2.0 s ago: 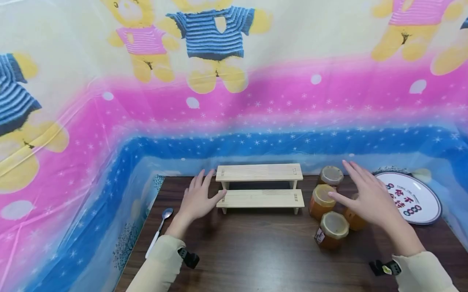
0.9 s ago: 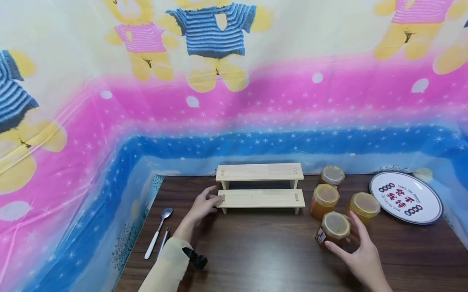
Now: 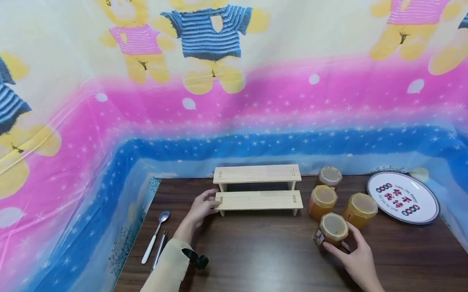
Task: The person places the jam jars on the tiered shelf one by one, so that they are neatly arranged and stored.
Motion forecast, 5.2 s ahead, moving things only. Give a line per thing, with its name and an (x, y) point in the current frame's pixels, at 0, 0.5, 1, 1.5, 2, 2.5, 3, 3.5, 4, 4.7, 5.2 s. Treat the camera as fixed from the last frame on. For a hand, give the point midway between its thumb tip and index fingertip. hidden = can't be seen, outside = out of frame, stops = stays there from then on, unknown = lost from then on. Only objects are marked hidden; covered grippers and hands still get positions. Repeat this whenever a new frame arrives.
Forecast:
amber jam jar with white label: (331, 232) (331, 231) (331, 232) (332, 236) (336, 231) (331, 218) (312, 199) (294, 183) (273, 170) (251, 163) (239, 162)
right hand: (324, 225) (323, 226) (324, 226) (325, 227) (329, 222) (325, 208) (305, 193) (288, 177) (268, 165) (245, 158) (234, 157)

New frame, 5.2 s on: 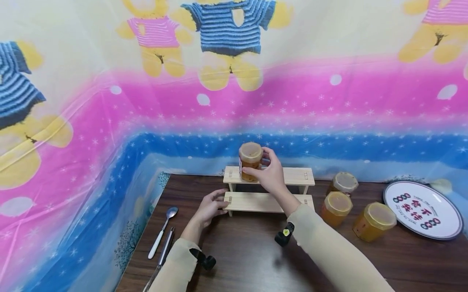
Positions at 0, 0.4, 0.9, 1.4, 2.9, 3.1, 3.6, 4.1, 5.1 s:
right hand: (246, 157) (243, 158) (243, 160) (249, 160) (333, 173) (346, 179) (367, 194) (370, 210) (366, 217)

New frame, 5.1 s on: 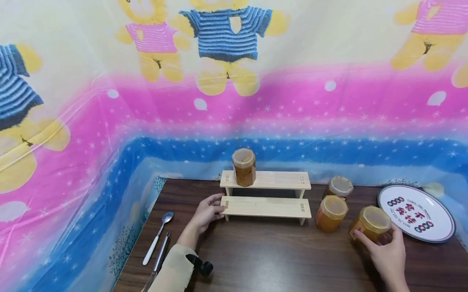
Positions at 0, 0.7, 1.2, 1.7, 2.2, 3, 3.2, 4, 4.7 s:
yellow jam jar: (370, 225) (370, 225) (370, 225) (371, 225) (377, 227) (386, 216) (387, 208) (369, 184) (335, 173)
right hand: (361, 220) (361, 220) (361, 220) (364, 221) (370, 222) (377, 210) (379, 205) (361, 180) (329, 168)

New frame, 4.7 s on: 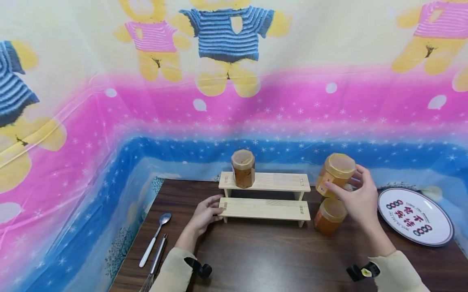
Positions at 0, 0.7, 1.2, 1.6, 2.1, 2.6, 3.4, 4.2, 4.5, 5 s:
yellow jam jar: (336, 176) (300, 171) (289, 169) (286, 170) stops
right hand: (329, 171) (296, 166) (284, 165) (281, 166) (280, 166) (281, 167) (287, 170) (315, 178) (322, 184) (326, 197)

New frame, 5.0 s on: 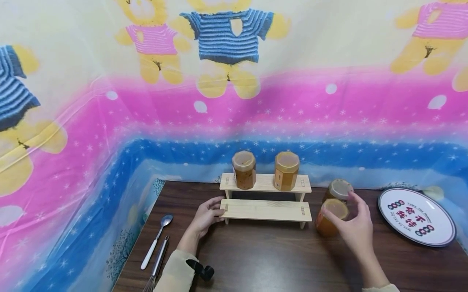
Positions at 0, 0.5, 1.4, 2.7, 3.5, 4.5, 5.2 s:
orange jam jar: (331, 218) (331, 218) (331, 218) (334, 218) (322, 209) (277, 203) (256, 200)
right hand: (327, 197) (326, 207) (323, 212) (326, 212) (314, 204) (270, 198) (251, 195)

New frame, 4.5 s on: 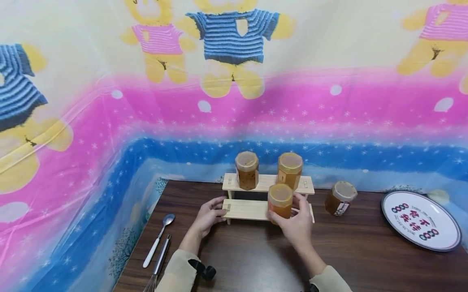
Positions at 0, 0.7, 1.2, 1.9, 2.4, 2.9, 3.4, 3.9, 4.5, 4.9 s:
orange jam jar: (280, 204) (259, 201) (252, 200) stops
right hand: (273, 199) (253, 195) (247, 195) (247, 197) (250, 195) (260, 197) (288, 197) (320, 196) (334, 192) (336, 190)

